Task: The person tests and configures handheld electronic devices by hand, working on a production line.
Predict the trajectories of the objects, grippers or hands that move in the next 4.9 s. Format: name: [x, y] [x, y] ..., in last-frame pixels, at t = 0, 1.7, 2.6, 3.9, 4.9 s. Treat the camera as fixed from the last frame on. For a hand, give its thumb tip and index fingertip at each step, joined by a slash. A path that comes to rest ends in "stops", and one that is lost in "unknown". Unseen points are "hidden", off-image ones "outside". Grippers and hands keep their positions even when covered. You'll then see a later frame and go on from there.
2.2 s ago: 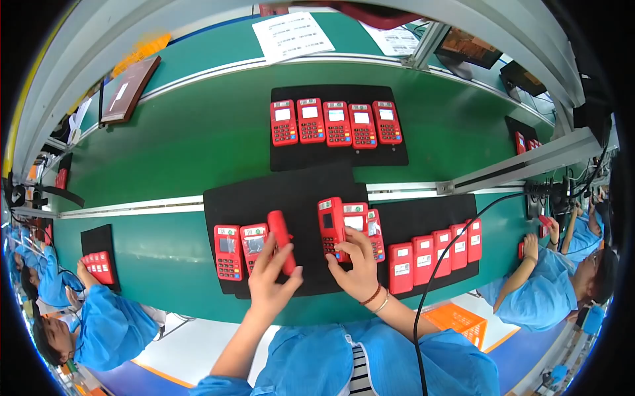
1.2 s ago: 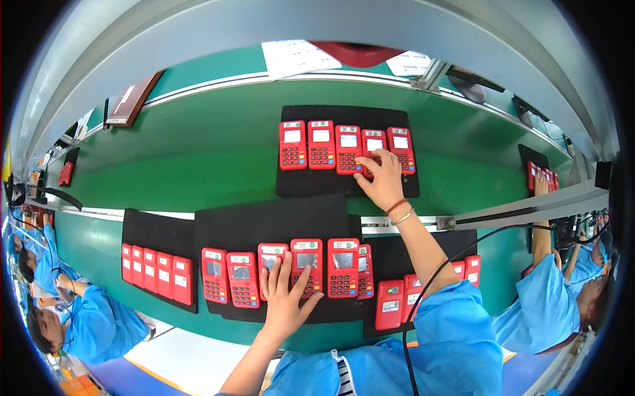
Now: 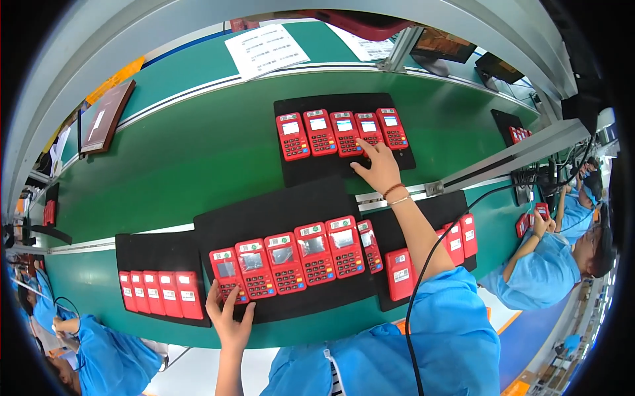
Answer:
left hand: [251, 307]/[236, 290] [241, 307]/[227, 291] [246, 296]/[244, 285] [282, 300]/[269, 266] [270, 302]/[256, 269]
right hand: [355, 165]/[358, 141] [368, 163]/[366, 143] [351, 268]/[347, 255] [331, 288]/[332, 252] [320, 292]/[319, 257]

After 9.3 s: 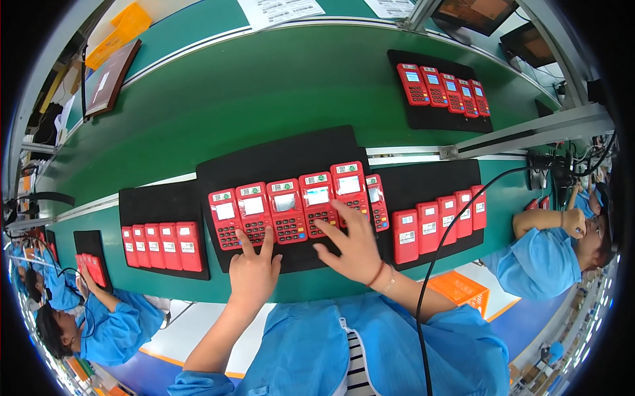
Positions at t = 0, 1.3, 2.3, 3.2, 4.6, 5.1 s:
left hand: [275, 258]/[266, 229] [277, 256]/[267, 228] [278, 254]/[268, 227] [269, 262]/[266, 233] [260, 276]/[254, 244] [220, 230]/[206, 219]
right hand: [324, 246]/[321, 221] [339, 257]/[336, 219] [314, 250]/[308, 221] [313, 241]/[306, 218] [317, 246]/[306, 224] [363, 195]/[369, 175]

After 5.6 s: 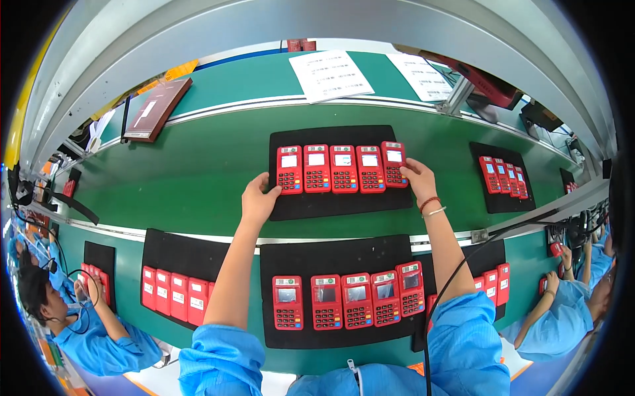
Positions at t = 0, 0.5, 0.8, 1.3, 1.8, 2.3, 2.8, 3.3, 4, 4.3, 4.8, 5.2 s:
black foam mat with a row of red terminals: [339, 171] [356, 172] stops
red handheld payment terminal: [343, 169] [358, 168] stops
red handheld payment terminal: [370, 169] [383, 169] stops
red handheld payment terminal: [326, 302] [317, 294] [315, 292] [310, 288] [303, 288] stops
red handheld payment terminal: [411, 288] [404, 286] [413, 283] [399, 286] [386, 287] stops
left hand: [275, 189]/[265, 175] [339, 326]/[346, 292] [325, 318]/[318, 288] [324, 324]/[325, 306] [290, 234]/[286, 215] [311, 189]/[289, 169] [319, 182]/[299, 167] [324, 186]/[302, 165] [371, 185]/[357, 157] [377, 177]/[357, 150] [396, 181]/[382, 148] [404, 187]/[392, 153]
right hand: [400, 168]/[403, 159] [388, 315]/[399, 276] [410, 294]/[417, 268] [388, 296]/[395, 276] [379, 186]/[380, 171] [338, 188]/[344, 173] [344, 178]/[353, 172] [349, 186]/[356, 174] [394, 178]/[413, 151] [404, 173]/[420, 151] [422, 178]/[428, 154] [421, 178]/[429, 155]

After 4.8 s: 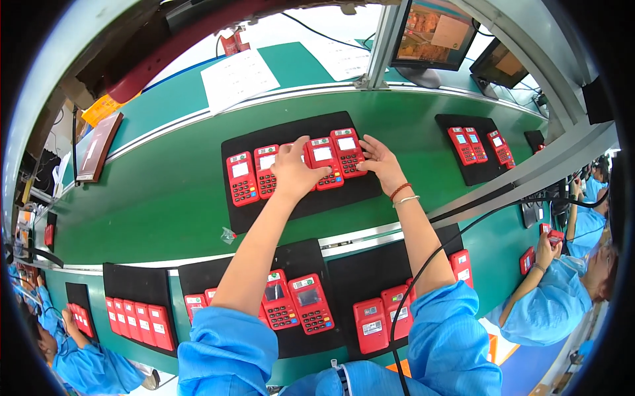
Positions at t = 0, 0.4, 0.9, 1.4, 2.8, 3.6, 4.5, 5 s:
red handheld payment terminal: [311, 304] [311, 304] [311, 304] [311, 304] [311, 304] [311, 304] [307, 295] [303, 284]
left hand: [325, 176]/[303, 142] [337, 181]/[318, 145] [340, 176]/[324, 143] [330, 188]/[316, 157] [193, 298]/[188, 287] [201, 332]/[187, 321] [226, 339]/[217, 326] [226, 333]/[224, 324]
right hand: [357, 167]/[364, 138] [357, 166]/[367, 139] [362, 161]/[372, 141] [353, 164]/[367, 145] [342, 178]/[370, 133] [353, 197]/[373, 169] [325, 321]/[325, 302] [329, 309]/[319, 292]

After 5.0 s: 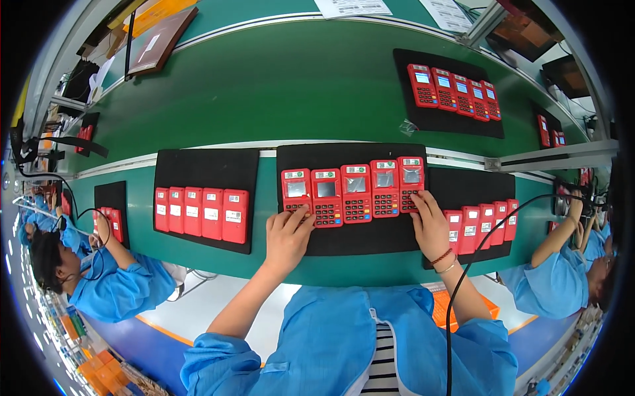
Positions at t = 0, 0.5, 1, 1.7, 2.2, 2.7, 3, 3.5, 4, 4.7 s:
black foam mat with a row of red terminals: [353, 198] [353, 198] [353, 198] [353, 198] [351, 199] [340, 171] [311, 91] [313, 91] [309, 89] [308, 88]
black foam mat with a row of red terminals: [205, 200] [205, 200] [205, 200] [205, 200] [205, 200] [205, 200] [205, 200] [218, 202] [303, 194] [326, 183]
red handheld payment terminal: [326, 197] [326, 197] [326, 197] [326, 197] [326, 197] [314, 168] [283, 83] stops
red handheld payment terminal: [411, 184] [411, 184] [411, 184] [411, 184] [411, 184] [398, 151] [357, 66] stops
red handheld payment terminal: [162, 209] [162, 209] [162, 209] [162, 209] [162, 209] [162, 209] [162, 209] [167, 210] [247, 216] [257, 197]
left hand: [308, 230]/[312, 218] [335, 243]/[333, 210] [332, 238]/[330, 209] [331, 238]/[330, 209] [292, 212]/[274, 203] [284, 168]/[279, 169] [252, 82]/[244, 86] [176, 192]/[162, 197] [263, 196]/[229, 200] [271, 223]/[263, 202]
right hand: [415, 216]/[413, 197] [391, 233]/[395, 198] [388, 233]/[392, 198] [379, 232]/[382, 200] [366, 226]/[364, 204] [354, 193]/[354, 170] [321, 105]/[320, 83] [322, 102]/[322, 80] [316, 98]/[316, 77] [301, 223]/[305, 193]

